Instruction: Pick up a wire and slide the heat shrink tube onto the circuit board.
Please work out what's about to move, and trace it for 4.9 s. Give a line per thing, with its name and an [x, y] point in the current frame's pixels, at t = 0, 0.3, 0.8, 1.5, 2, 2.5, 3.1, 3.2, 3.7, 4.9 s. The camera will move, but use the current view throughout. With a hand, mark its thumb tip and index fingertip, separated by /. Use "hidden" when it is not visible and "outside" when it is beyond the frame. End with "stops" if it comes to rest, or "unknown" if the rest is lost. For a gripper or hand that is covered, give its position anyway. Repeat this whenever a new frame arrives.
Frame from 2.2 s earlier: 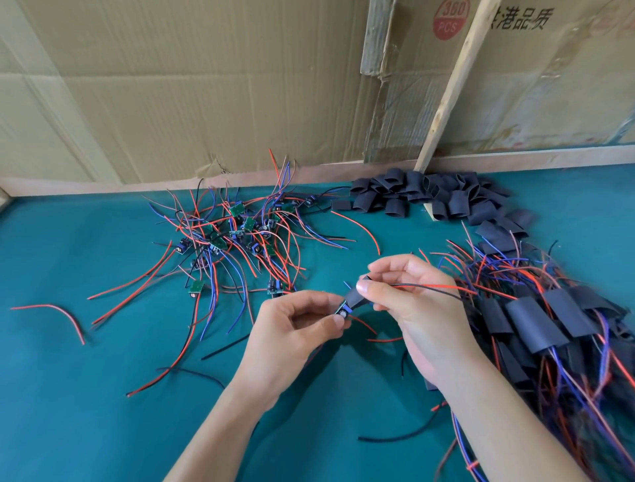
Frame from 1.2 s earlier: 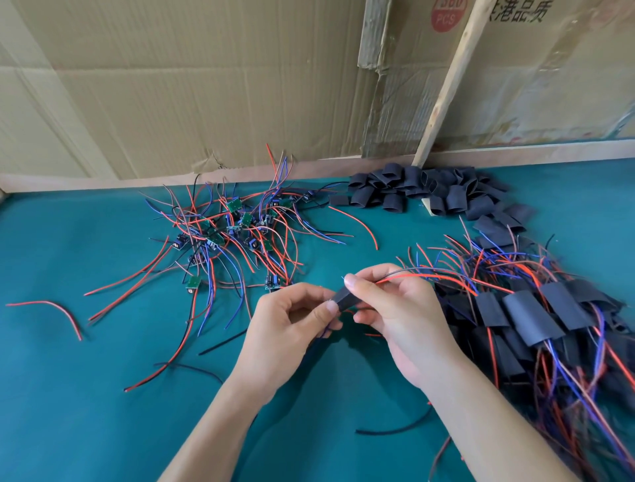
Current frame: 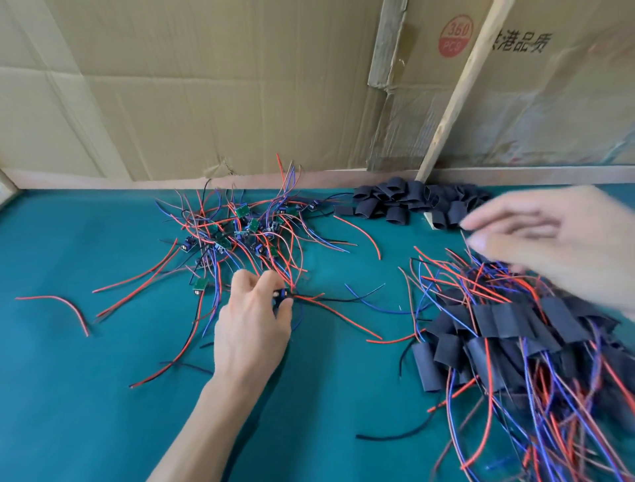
circuit board with wires: [281, 295] [284, 280] [276, 285] [289, 311] [296, 319] [291, 324] [299, 331] [300, 332] hidden [305, 317]
black heat shrink tube: hidden hidden hidden [354, 285] [331, 291] [393, 253] [392, 250] [394, 249] [395, 248] [341, 287]
left hand: [291, 296]/[283, 285] [296, 281]/[281, 281] [282, 278]/[302, 256] [312, 295]/[320, 302] [319, 302]/[327, 303] [307, 308]/[313, 305] [316, 309]/[324, 306] [318, 310]/[325, 307] [318, 311]/[325, 306] [332, 307]/[331, 308]
right hand: [479, 243]/[458, 222] [443, 204]/[431, 201] [448, 203]/[439, 202] [358, 291]/[356, 276] [327, 300]/[339, 286] [397, 254]/[399, 248] [392, 252]/[398, 249] [395, 250]/[401, 246] [396, 249]/[403, 244] [340, 288]/[350, 279]

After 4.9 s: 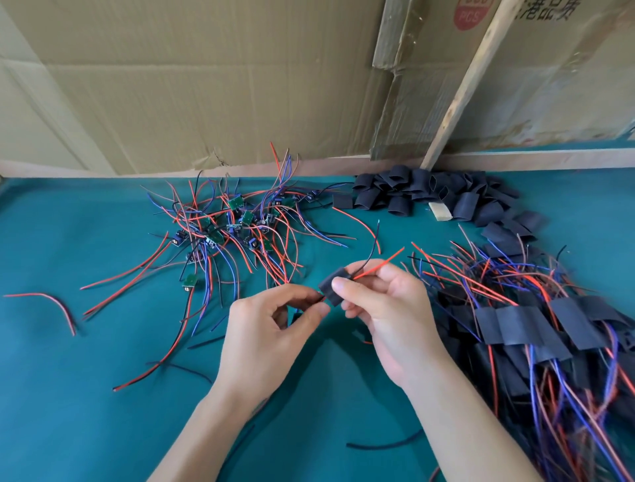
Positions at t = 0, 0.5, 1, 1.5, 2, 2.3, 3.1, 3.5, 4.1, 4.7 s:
circuit board with wires: [297, 317] [321, 296] [320, 300] [355, 295] [565, 318] hidden hidden hidden hidden hidden
black heat shrink tube: [335, 285] [352, 275] [327, 294] [356, 293] [563, 318] stops
circuit board with wires: hidden hidden hidden hidden hidden hidden [276, 286] [288, 334] [286, 342] [284, 349]
left hand: [326, 307]/[324, 309] [310, 310]/[327, 306] [314, 309]/[322, 291] [322, 316]/[333, 308] [292, 302]/[283, 298] [274, 310]/[276, 297] [268, 268]/[293, 267] [303, 290]/[330, 303] [303, 292]/[329, 308] [304, 291]/[320, 310]
right hand: [334, 286]/[344, 277] [349, 277]/[360, 267] [324, 294]/[333, 283] [350, 272]/[353, 277] [565, 249]/[574, 223] [280, 265]/[269, 251] [308, 388]/[284, 384] [366, 286]/[363, 291] [415, 232]/[415, 227] [307, 296]/[321, 309]

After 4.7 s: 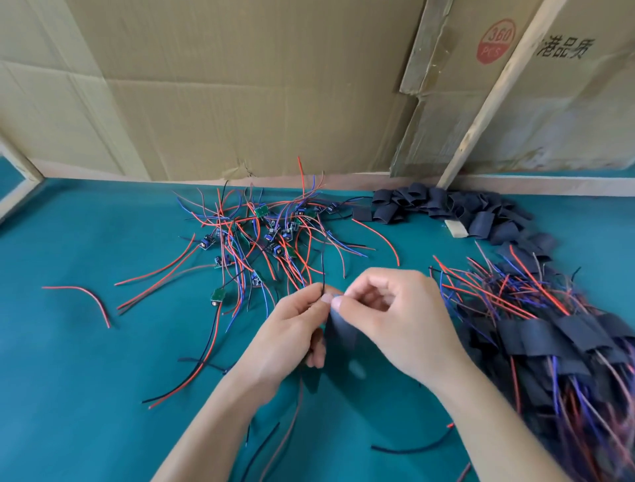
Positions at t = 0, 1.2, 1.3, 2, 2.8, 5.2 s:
circuit board with wires: [310, 353] hidden hidden [333, 370] [349, 334] [419, 347]
black heat shrink tube: [342, 323] [400, 278] [384, 290] [396, 293] [366, 315] [417, 341]
circuit board with wires: [218, 295] [218, 295] [218, 295] [218, 295] [218, 295] [204, 293]
left hand: [329, 298]/[345, 316] [358, 331]/[382, 344] [360, 331]/[383, 344] [340, 365]/[362, 340] [344, 347]/[355, 298] [211, 290]/[210, 282]
right hand: [335, 301]/[349, 315] [418, 275]/[417, 264] [401, 286]/[398, 272] [410, 288]/[423, 272] [373, 303]/[387, 284] [470, 256]/[463, 244]

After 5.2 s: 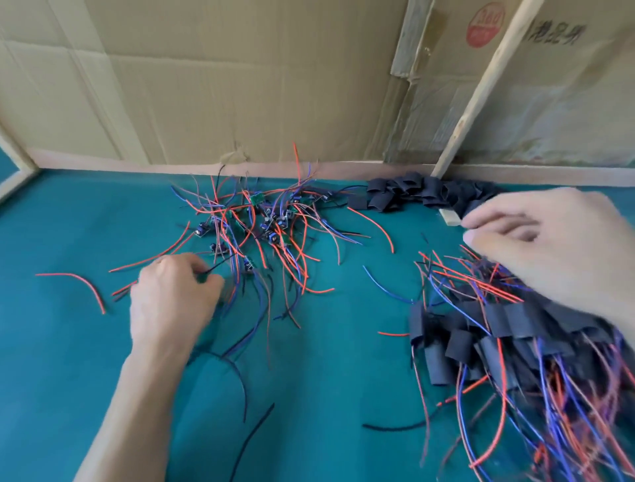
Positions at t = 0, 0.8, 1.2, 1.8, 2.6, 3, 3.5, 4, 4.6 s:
circuit board with wires: [201, 277] [237, 269] [291, 286] [303, 292] [307, 310] [304, 310] [324, 306] [333, 303] [337, 304]
black heat shrink tube: hidden hidden [357, 262] [322, 311] [419, 253] [409, 258] [355, 287] [355, 291] [345, 299]
left hand: [209, 275]/[207, 267] [231, 267]/[260, 250] [295, 274]/[307, 262] [313, 281]/[323, 268] [325, 308]/[330, 306] [321, 310]/[326, 305] [321, 309]/[331, 283] [336, 312]/[330, 292] [333, 310]/[330, 286]
right hand: [464, 238]/[458, 227] [483, 216]/[474, 220] [363, 268]/[381, 276] [336, 296]/[342, 297] [436, 251]/[451, 255] [429, 258]/[439, 252] [370, 280]/[383, 259] [373, 277]/[397, 257] [360, 286]/[384, 262]

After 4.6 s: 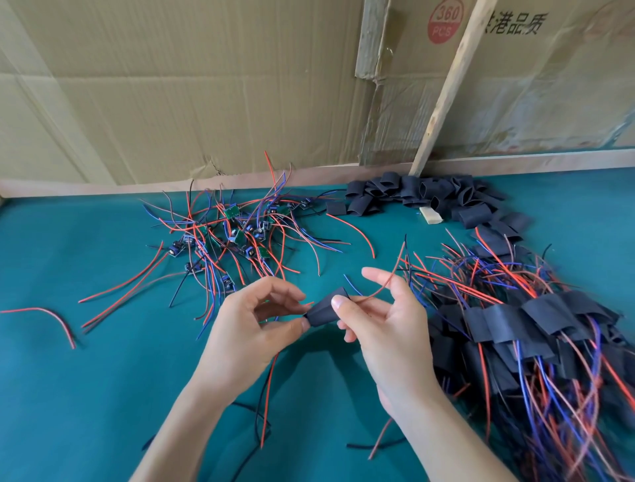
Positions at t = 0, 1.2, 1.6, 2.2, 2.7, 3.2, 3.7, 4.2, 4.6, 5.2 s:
circuit board with wires: [317, 315] [331, 303] [367, 313] [416, 328] hidden hidden hidden hidden hidden hidden
black heat shrink tube: [326, 308] [334, 299] [361, 310] [411, 329] stops
circuit board with wires: [227, 283] [227, 283] [227, 285] [236, 293] [240, 283] [258, 345] [275, 338] [272, 342] [268, 341] [273, 354]
black heat shrink tube: hidden hidden hidden hidden hidden hidden [303, 301] [307, 305] [376, 271] [368, 271]
left hand: [309, 325]/[302, 301] [308, 319]/[308, 315] [233, 296]/[231, 271] [241, 304]/[238, 287] [233, 277]/[228, 260] [277, 294]/[289, 249] [290, 291]/[311, 278] [300, 304]/[314, 277] [291, 301]/[308, 284] [308, 319]/[327, 308]
right hand: [335, 298]/[358, 271] [336, 299]/[338, 292] unknown

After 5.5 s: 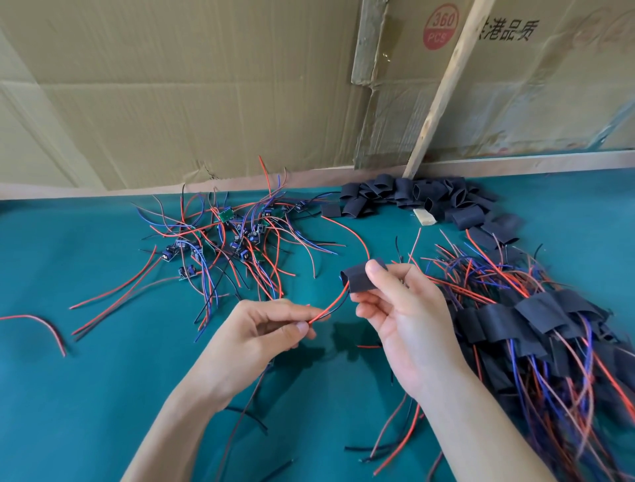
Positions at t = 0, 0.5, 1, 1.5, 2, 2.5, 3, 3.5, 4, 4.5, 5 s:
circuit board with wires: [277, 349] [289, 335] [300, 321] [309, 325] [317, 320] [417, 353] [434, 366] [434, 366] [434, 366] hidden hidden
black heat shrink tube: [362, 277] [321, 312] [361, 281] [328, 305] [321, 316] [417, 350] [434, 364] [434, 364] [434, 364] hidden hidden
circuit board with wires: hidden hidden hidden hidden hidden hidden hidden [242, 308] [246, 309] [244, 310] [269, 293]
left hand: [307, 328]/[327, 316] [305, 330]/[312, 301] [294, 334]/[307, 311] [300, 329]/[302, 293] [307, 330]/[300, 302] [319, 338]/[321, 322] [253, 299]/[245, 286] [245, 309]/[246, 307] [248, 310]/[249, 305] [250, 308]/[250, 303] [264, 279]/[286, 285]
right hand: [367, 266]/[374, 275] [319, 306]/[336, 303] [356, 279]/[372, 276] [330, 307]/[326, 287] [325, 314]/[312, 292] [413, 309]/[395, 282] [516, 261]/[500, 247] [499, 253]/[512, 246] [293, 279]/[300, 291] [270, 277]/[277, 280] [289, 323]/[303, 326]

